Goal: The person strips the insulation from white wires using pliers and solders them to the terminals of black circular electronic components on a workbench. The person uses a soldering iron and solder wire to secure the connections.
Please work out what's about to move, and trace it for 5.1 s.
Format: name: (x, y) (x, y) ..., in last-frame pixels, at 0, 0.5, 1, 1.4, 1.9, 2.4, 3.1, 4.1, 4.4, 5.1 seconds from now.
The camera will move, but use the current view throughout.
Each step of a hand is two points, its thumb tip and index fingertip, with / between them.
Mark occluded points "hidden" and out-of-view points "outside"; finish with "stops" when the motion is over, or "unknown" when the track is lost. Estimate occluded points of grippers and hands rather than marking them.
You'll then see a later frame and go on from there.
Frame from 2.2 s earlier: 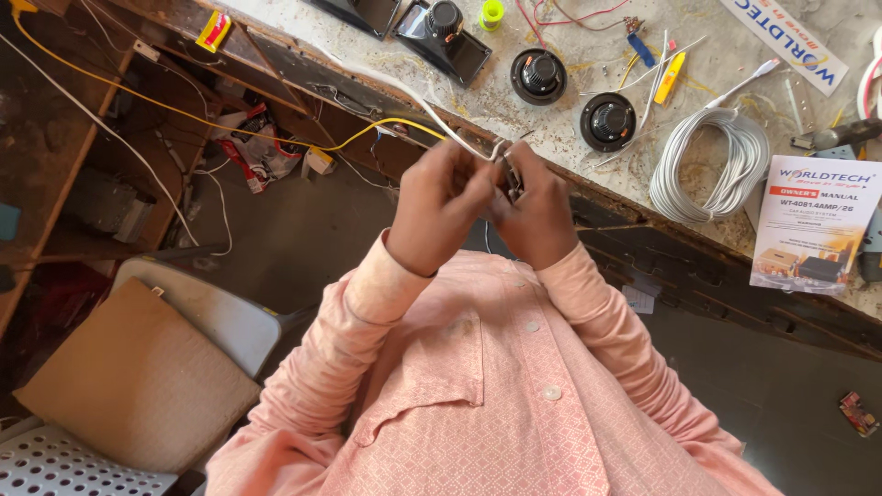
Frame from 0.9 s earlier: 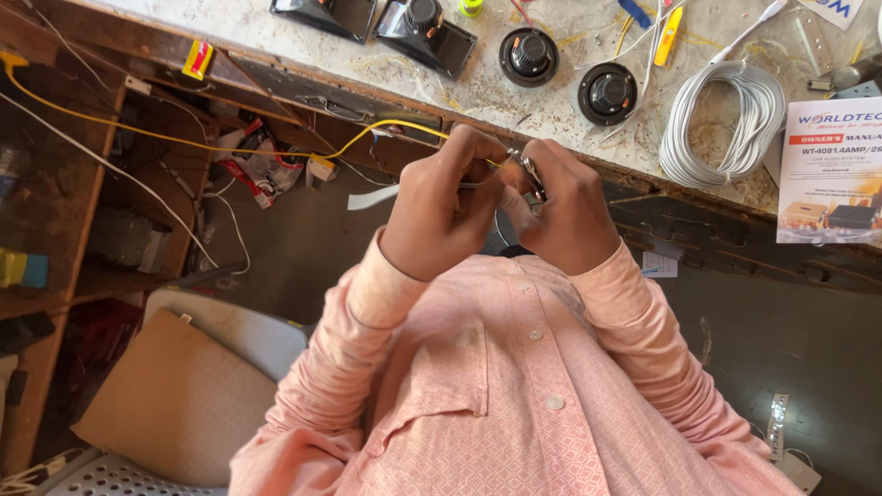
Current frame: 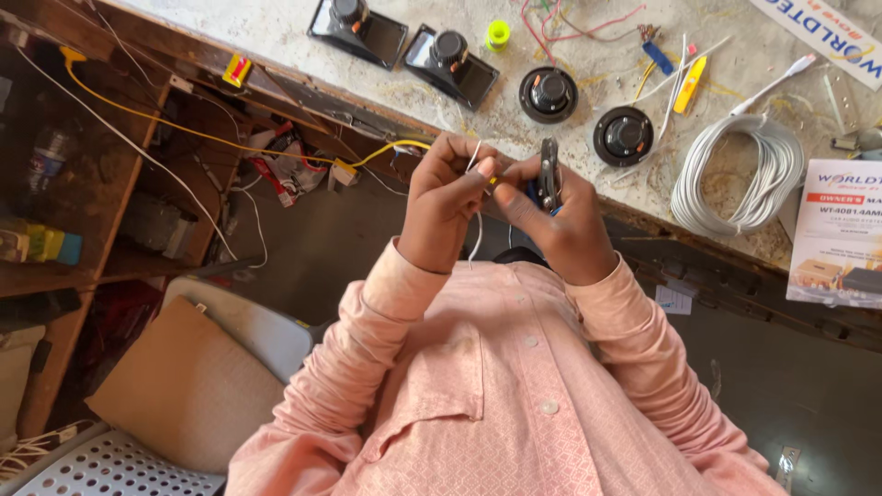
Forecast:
blue-handled wire stripper pliers: (549, 176) (540, 168) (553, 181) (565, 170) (546, 172) (545, 165) (529, 55) outside outside outside
short white wire: (477, 207) (475, 203) (492, 228) (507, 227) (526, 160) (489, 219) (367, 40) outside outside outside
round tin of soldering flux: hidden hidden hidden hidden hidden hidden outside outside outside (285, 2)
left hand: (487, 165)/(483, 156) (486, 172)/(487, 166) (507, 174)/(520, 164) (534, 167)/(544, 160) (521, 170)/(526, 161) (515, 162)/(522, 156) (395, 26)/(365, 55) outside outside outside
right hand: (503, 193)/(505, 187) (497, 183)/(502, 175) (537, 180)/(539, 170) (581, 194)/(567, 155) (569, 194)/(553, 157) (561, 181)/(547, 158) (518, 72)/(520, 43) outside outside (315, 59)/(358, 0)

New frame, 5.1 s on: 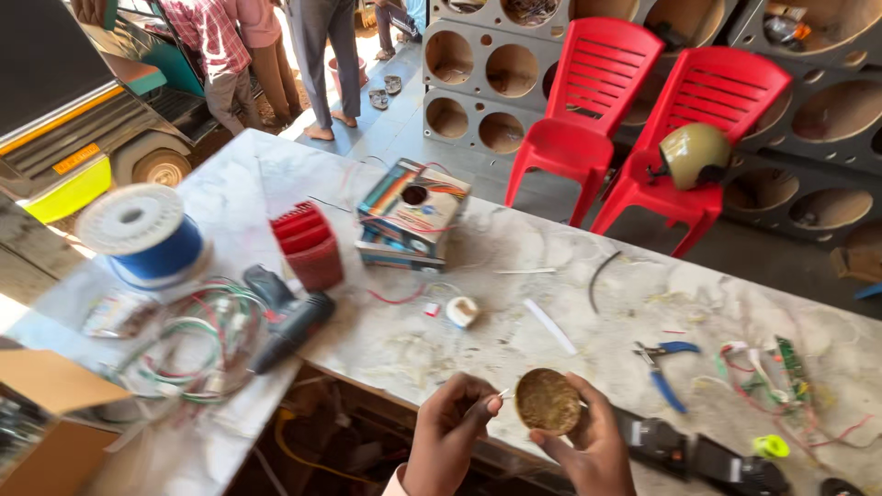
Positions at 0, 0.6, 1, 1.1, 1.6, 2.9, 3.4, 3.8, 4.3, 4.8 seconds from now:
short white wire: (500, 395) (529, 349) (538, 359) (540, 361) (543, 362) outside (614, 448) (601, 430) (623, 491) outside
round tin of soldering flux: (547, 401) (514, 383) (533, 396) (531, 396) (531, 386) (605, 374) stops
left hand: (499, 400)/(495, 401) (510, 366)/(508, 363) (525, 375)/(526, 374) (525, 376)/(528, 372) (526, 375)/(528, 370) (621, 458)/(613, 445) (623, 389)/(609, 380) (608, 388)/(596, 382) (613, 434)/(608, 427) (618, 441)/(612, 436)
right hand: (542, 434)/(570, 379) (502, 418)/(560, 351) (519, 420)/(578, 360) (524, 421)/(576, 367) (518, 404)/(574, 359) outside outside outside outside outside

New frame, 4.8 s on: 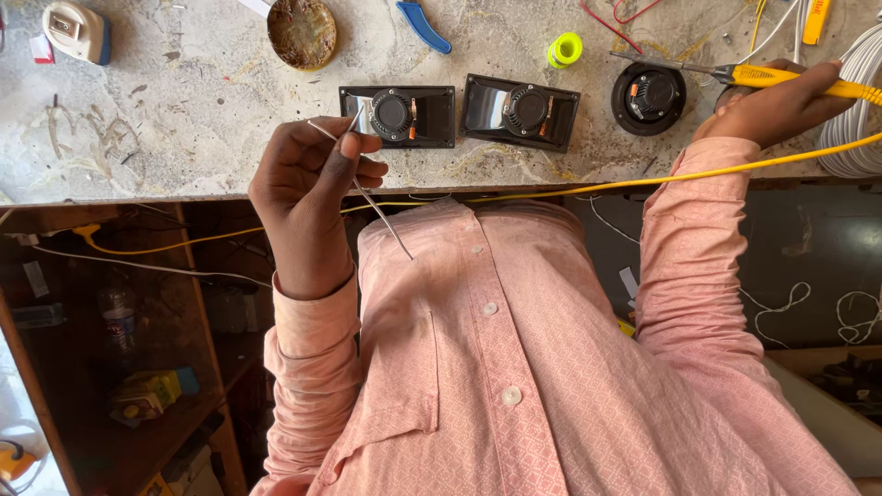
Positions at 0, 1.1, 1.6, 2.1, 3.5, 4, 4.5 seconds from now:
short white wire: (369, 200) (413, 151) (421, 152) (422, 154) (419, 153) (396, 172) (388, 185)
yellow soldering iron: (755, 76) (747, 102) (652, 101) (607, 103) (649, 96) (758, 96) (754, 101)
left hand: (348, 140)/(346, 133) (428, 142)/(409, 146) (434, 134)/(424, 140) (434, 136)/(423, 140) (429, 139)/(420, 144) (412, 150)/(402, 157) (383, 140)/(375, 144)
right hand: (843, 68)/(852, 61) (792, 80)/(773, 79) (738, 74)/(728, 64) (684, 70)/(667, 74) (738, 72)/(718, 66) (841, 101)/(794, 92) (841, 104)/(787, 93)

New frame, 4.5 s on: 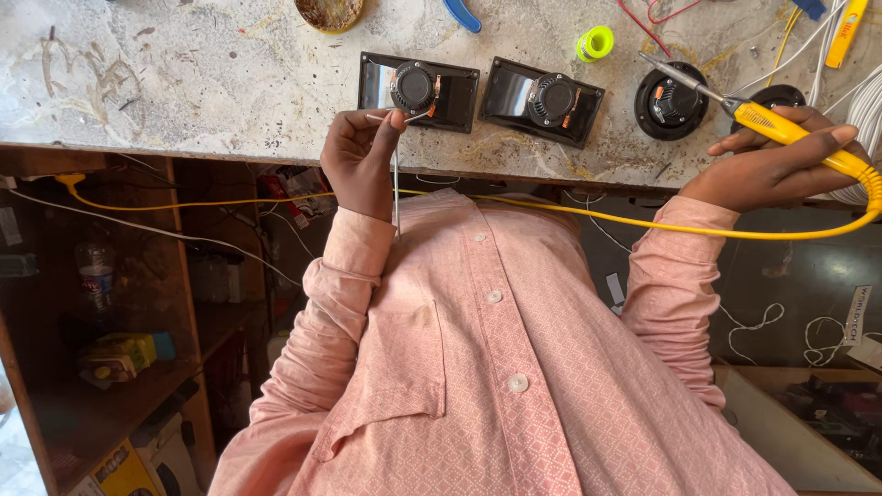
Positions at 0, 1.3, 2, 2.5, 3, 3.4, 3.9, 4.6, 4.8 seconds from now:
short white wire: (395, 165) (408, 117) (418, 115) (426, 112) (422, 114) (421, 117) (417, 115) (373, 159) (301, 164)
yellow soldering iron: (762, 121) (802, 88) outside outside (474, 34) (484, 39) (528, 46) (804, 170) (819, 205)
black rectangular horn tweeter: (419, 92) (422, 86) (443, 78) (443, 78) (443, 78) (443, 78) (443, 78) (400, 93) (301, 62)
left hand: (395, 118)/(386, 121) (412, 95)/(408, 99) (437, 78)/(434, 82) (445, 77)/(442, 82) (443, 79)/(440, 82) (441, 80)/(438, 85) (436, 79)/(435, 84) (371, 92)/(374, 102) (267, 72)/(272, 84)
right hand: (849, 132)/(797, 117) (831, 42)/(768, 86) outside outside outside outside (575, 14)/outside outside/(856, 171) outside/(866, 200)

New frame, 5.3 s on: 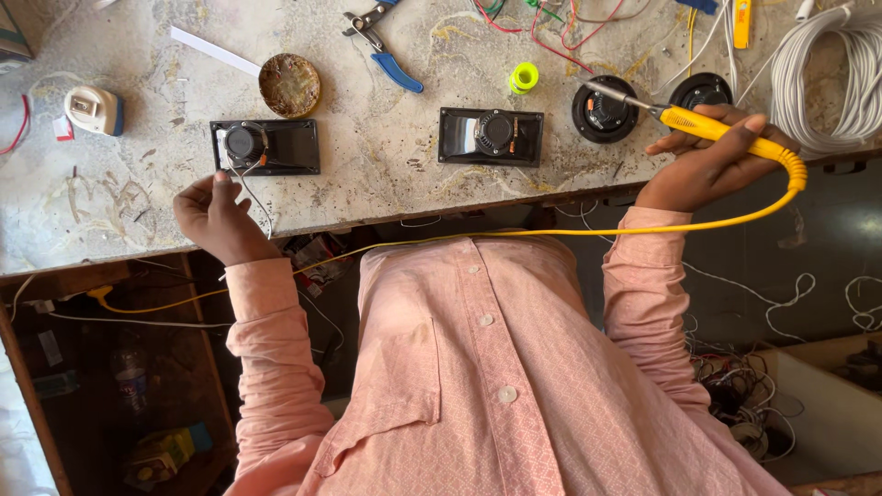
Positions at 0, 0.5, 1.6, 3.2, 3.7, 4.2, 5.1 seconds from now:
blue-handled wire stripper pliers: (382, 41) (382, 41) (382, 41) (382, 41) hidden hidden outside
short white wire: (262, 208) (263, 227) stops
yellow soldering iron: (688, 123) (670, 117) (658, 115) (801, 230) (629, 235) (554, 189) hidden
short white wire: (704, 45) (704, 45) (704, 45) hidden (368, 192) (387, 329) hidden
left hand: (216, 175)/(211, 185) (213, 194)/(207, 201) (221, 199)/(215, 204) unknown
right hand: (763, 123)/(762, 116) (742, 110)/(733, 110) (730, 112)/(720, 107) (855, 266)/(854, 250) (625, 238)/(633, 239) (552, 200)/(569, 183) (361, 13)/outside

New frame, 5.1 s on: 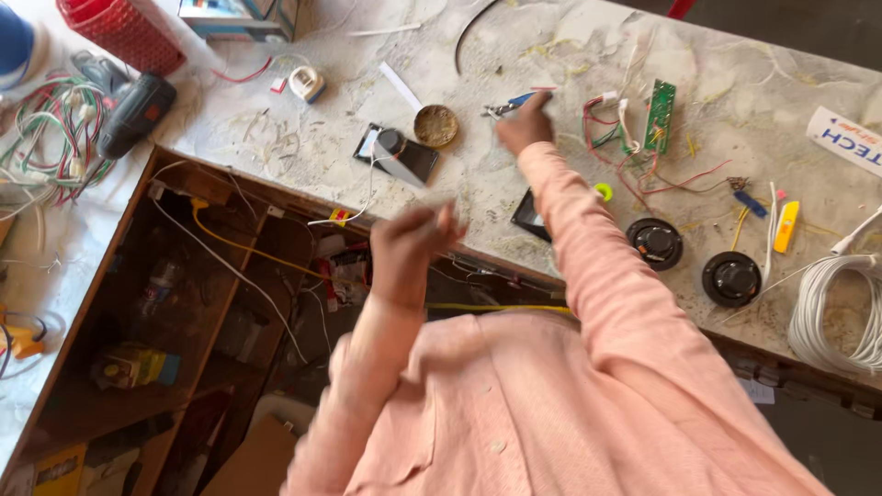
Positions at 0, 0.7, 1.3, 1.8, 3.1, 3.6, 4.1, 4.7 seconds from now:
blue-handled wire stripper pliers: (515, 105) (504, 215) (501, 187) (505, 182) (505, 159) (508, 162) (520, 154) (499, 165)
short white wire: hidden (457, 112) (458, 94) (455, 84) (491, 137) (497, 147) (550, 135) (473, 139)
left hand: (443, 218)/(450, 208) (483, 149)/(492, 158) (490, 139)/(498, 145) (483, 125)/(490, 132) (485, 145)/(487, 148) (496, 150)/(495, 145) (499, 141)/(461, 153) (478, 151)/(484, 146)
right hand: (497, 117)/(530, 85) (490, 232)/(501, 229) (508, 215)/(506, 191) (507, 199)/(512, 186) (524, 178)/(517, 148) (535, 193)/(527, 162) (522, 188)/(519, 172) (525, 196)/(509, 153)

